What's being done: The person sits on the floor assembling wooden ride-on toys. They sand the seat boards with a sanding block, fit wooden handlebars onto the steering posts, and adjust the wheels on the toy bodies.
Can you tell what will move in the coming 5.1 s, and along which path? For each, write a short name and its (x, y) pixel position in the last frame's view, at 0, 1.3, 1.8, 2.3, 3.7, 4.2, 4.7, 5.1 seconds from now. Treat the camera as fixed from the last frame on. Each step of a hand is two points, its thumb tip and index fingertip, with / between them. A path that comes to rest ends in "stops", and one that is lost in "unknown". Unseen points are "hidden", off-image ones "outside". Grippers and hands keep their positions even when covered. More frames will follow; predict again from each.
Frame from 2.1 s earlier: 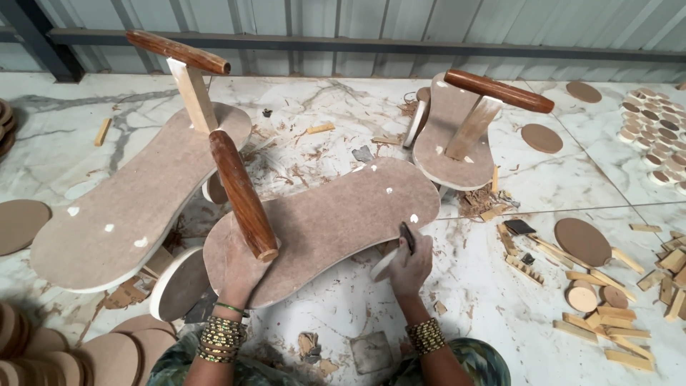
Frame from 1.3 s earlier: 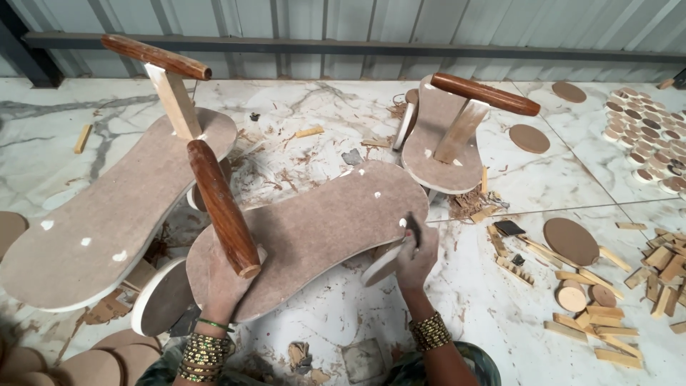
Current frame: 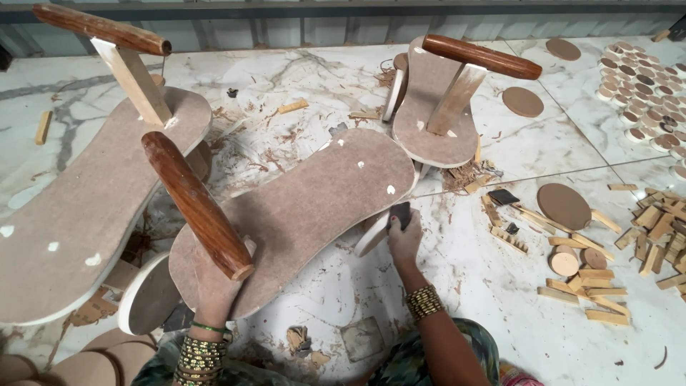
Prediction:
dark sandpaper piece: (401, 213) (404, 205) (395, 207) (418, 208) (392, 215) (378, 225) (400, 221) (401, 227)
left hand: (252, 243)/(226, 226) (253, 243)/(224, 226) (259, 242)/(220, 219) (251, 234)/(220, 215) (246, 235)/(230, 227) (246, 235)/(231, 223) (246, 236)/(229, 223) (238, 235)/(227, 218)
right hand: (399, 211)/(406, 205) (394, 208)/(402, 204) (391, 206)/(396, 201) (419, 212)/(421, 205) (388, 233)/(394, 225) (381, 234)/(384, 214) (401, 220)/(402, 213) (404, 219)/(405, 225)

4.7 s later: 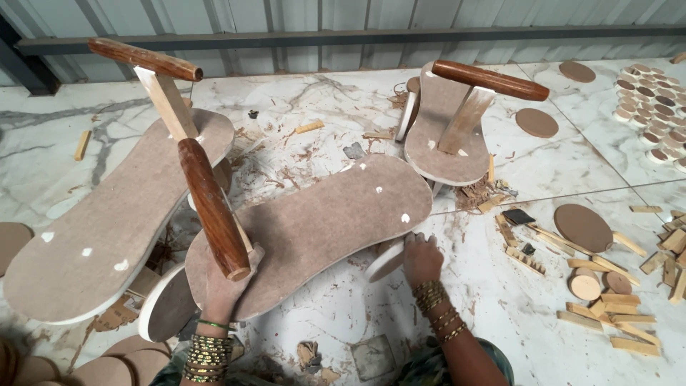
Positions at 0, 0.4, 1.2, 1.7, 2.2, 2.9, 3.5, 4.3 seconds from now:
dark sandpaper piece: (414, 239) (414, 246) (414, 248) (414, 247) (412, 246) (410, 240) (407, 234) (356, 283)
left hand: (262, 250)/(247, 237) (255, 248)/(245, 232) (258, 246)/(247, 232) (258, 242)/(249, 230) (259, 242)/(249, 231) (253, 246)/(242, 234) (258, 242)/(247, 234) (267, 241)/(241, 219)
right hand: (414, 239)/(415, 232) (417, 238)/(419, 244) (421, 245)/(415, 241) (416, 256)/(414, 236) (415, 255)/(414, 243) (411, 250)/(401, 245) (398, 253)/(409, 227) (357, 316)/(360, 311)

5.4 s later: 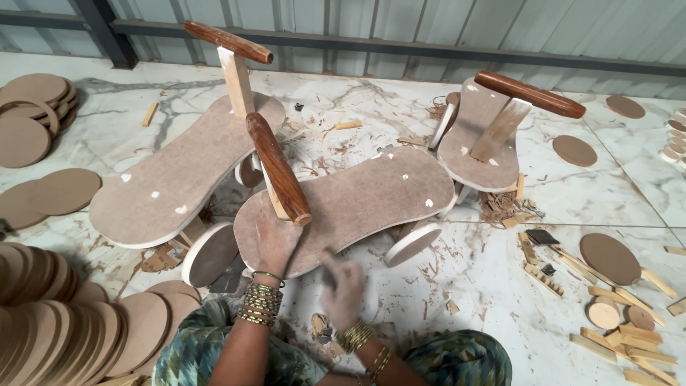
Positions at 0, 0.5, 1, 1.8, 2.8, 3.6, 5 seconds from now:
wooden ride-on toy: (345, 206) (346, 201) (344, 202) (354, 230) (346, 213) (323, 220) (329, 223)
dark sandpaper piece: (328, 268) (326, 273) (312, 282) (488, 249) (467, 221) (377, 297) (382, 273)
left hand: (308, 213)/(281, 195) (309, 210)/(281, 194) (310, 211)/(280, 194) (302, 214)/(287, 191) (334, 228)/(294, 198) (295, 247)/(285, 242) (294, 244)/(287, 227)
right hand: (342, 266)/(336, 250) (333, 272)/(331, 255) (323, 276)/(315, 262) (485, 245)/(498, 235) (464, 222)/(464, 208) (392, 307)/(379, 281) (381, 275)/(375, 265)

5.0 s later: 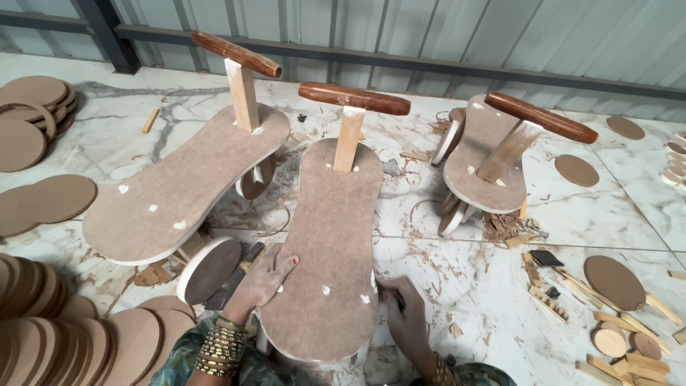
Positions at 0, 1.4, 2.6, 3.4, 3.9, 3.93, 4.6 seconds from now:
dark sandpaper piece: (385, 292) (375, 279) (388, 309) (382, 301) (376, 303) (375, 308) (367, 307)
left hand: (295, 259)/(288, 240) (291, 251)/(296, 252) (292, 242)/(299, 248) (292, 244)/(299, 249) (285, 249)/(293, 253) (285, 249)/(293, 252) (280, 248)/(288, 244)
right hand: (384, 293)/(378, 283) (373, 277)/(368, 267) (397, 329)/(380, 300) (391, 308)/(379, 291) (375, 307)/(374, 295) (375, 311)/(373, 298) (370, 318)/(374, 297)

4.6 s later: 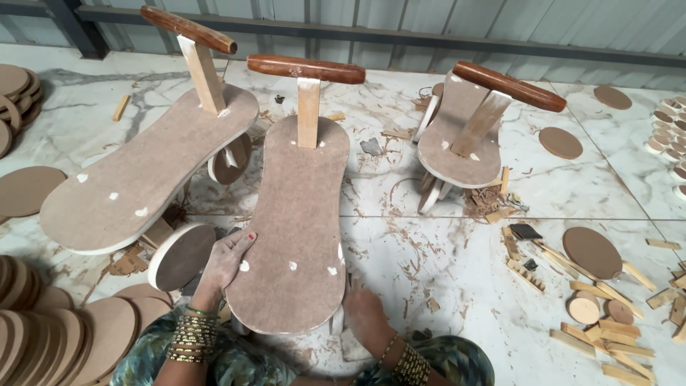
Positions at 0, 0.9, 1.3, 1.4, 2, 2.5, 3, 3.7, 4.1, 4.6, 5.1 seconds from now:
wooden ride-on toy: (297, 216) (301, 224) (301, 227) (303, 227) (319, 216) (326, 214) (329, 214) (326, 213) stops
dark sandpaper piece: (349, 286) hidden hidden hidden (352, 257) (329, 269) (348, 285) (346, 250) (329, 321) (335, 287) (290, 242)
left hand: (256, 231)/(265, 227) (252, 242)/(262, 241) (253, 242)/(263, 243) (254, 239)/(264, 237) (255, 251)/(276, 242) (273, 256)/(291, 243) (289, 262)/(294, 248) (289, 266)/(301, 251) (292, 263)/(307, 250) (286, 256)/(297, 246) (277, 263)/(277, 237)
right hand: (353, 297)/(357, 276) (337, 275)/(338, 271) (346, 281)/(341, 273) (335, 277)/(335, 269) (357, 267)/(352, 238) (333, 293)/(323, 256) (342, 303)/(347, 277) (337, 263)/(346, 243) (325, 343)/(329, 298) (331, 301)/(339, 269) (283, 268)/(290, 244)

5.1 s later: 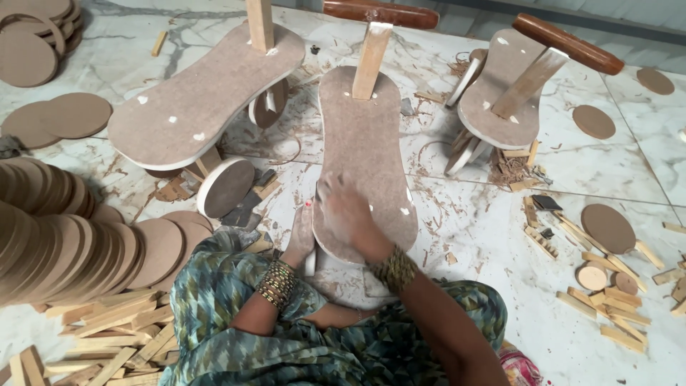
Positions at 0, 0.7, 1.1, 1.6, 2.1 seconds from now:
left hand: (314, 202)/(315, 179) (315, 203)/(330, 197) (314, 204)/(330, 190) (336, 168)/(317, 145) (346, 138)/(333, 113)
right hand: (317, 209)/(324, 188) (404, 210)/(411, 193) (389, 176)/(397, 174) (390, 171)/(403, 154) (363, 120)/(383, 97)

